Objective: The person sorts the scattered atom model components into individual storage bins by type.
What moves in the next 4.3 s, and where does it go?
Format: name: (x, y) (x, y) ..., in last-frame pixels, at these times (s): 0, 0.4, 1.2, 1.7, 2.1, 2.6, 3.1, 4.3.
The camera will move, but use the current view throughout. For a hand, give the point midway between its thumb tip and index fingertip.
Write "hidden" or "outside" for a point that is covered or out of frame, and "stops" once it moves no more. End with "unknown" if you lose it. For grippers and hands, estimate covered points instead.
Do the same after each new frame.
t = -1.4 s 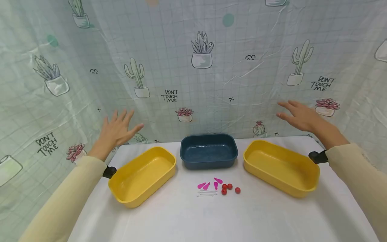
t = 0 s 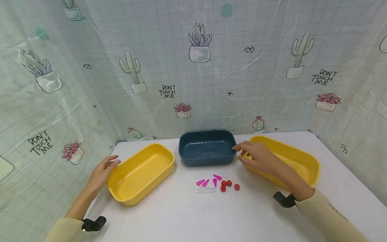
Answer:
thin white stick: (206, 188) (206, 188) (206, 188) (206, 188) (205, 189) (204, 188) (203, 184) (204, 166)
thin white stick: (204, 193) (204, 193) (204, 193) (204, 193) (205, 195) (204, 201) stops
left hand: (116, 159) (119, 165) (123, 161) stops
right hand: (234, 155) (222, 169) (209, 183) (208, 188) (208, 190) (207, 190) (207, 184) (202, 168)

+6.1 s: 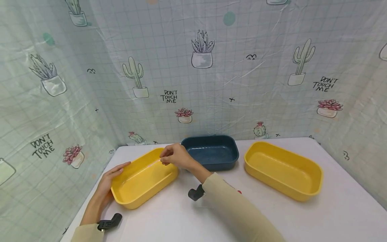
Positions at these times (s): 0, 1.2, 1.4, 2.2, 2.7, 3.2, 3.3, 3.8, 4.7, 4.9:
thin white stick: (156, 162) (142, 167) (143, 168) (145, 172) stops
right hand: (159, 160) (146, 162) (147, 164) (150, 168) (150, 168) (150, 166) (150, 164) (147, 156) (174, 162) (189, 167)

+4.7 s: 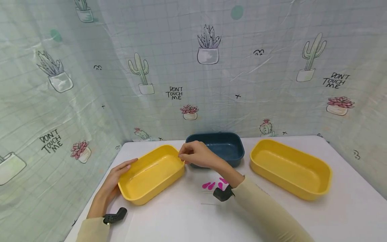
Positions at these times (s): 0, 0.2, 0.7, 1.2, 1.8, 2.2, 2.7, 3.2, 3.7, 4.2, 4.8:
thin white stick: (209, 192) (209, 192) (209, 192) (209, 192) (210, 192) (210, 193) (211, 193) (210, 186) (211, 185) (213, 180) (209, 169)
right hand: (178, 159) (194, 164) (212, 179) (215, 189) (215, 191) (215, 192) (216, 191) (216, 187) (214, 183) (213, 181) (205, 171)

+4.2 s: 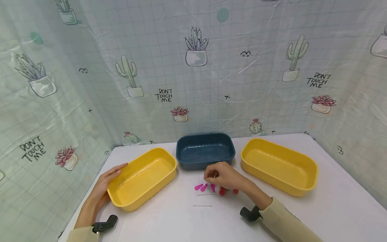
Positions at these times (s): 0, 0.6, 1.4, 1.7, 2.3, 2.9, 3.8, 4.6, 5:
thin white stick: (204, 181) (200, 170) (175, 167) (169, 166) (157, 166) (147, 168) (142, 171) stops
right hand: (205, 181) (196, 172) (179, 165) (174, 162) (161, 161) (150, 163) (146, 166) (148, 169) (148, 169)

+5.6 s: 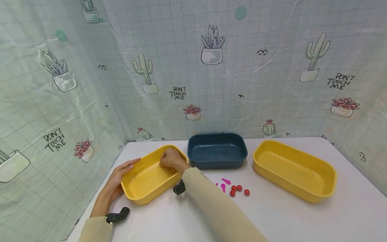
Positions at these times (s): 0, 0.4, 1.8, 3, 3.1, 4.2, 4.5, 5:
right hand: (159, 165) (159, 164) (175, 161) (221, 187) (221, 190) (221, 193) stops

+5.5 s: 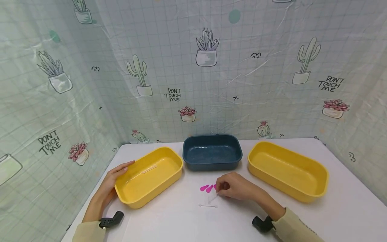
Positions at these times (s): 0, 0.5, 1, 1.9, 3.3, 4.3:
thin white stick: (213, 199) (214, 191) (213, 185) (216, 179) (194, 166) (175, 160)
right hand: (217, 194) (217, 189) (217, 185) (215, 179) (199, 163) (180, 158)

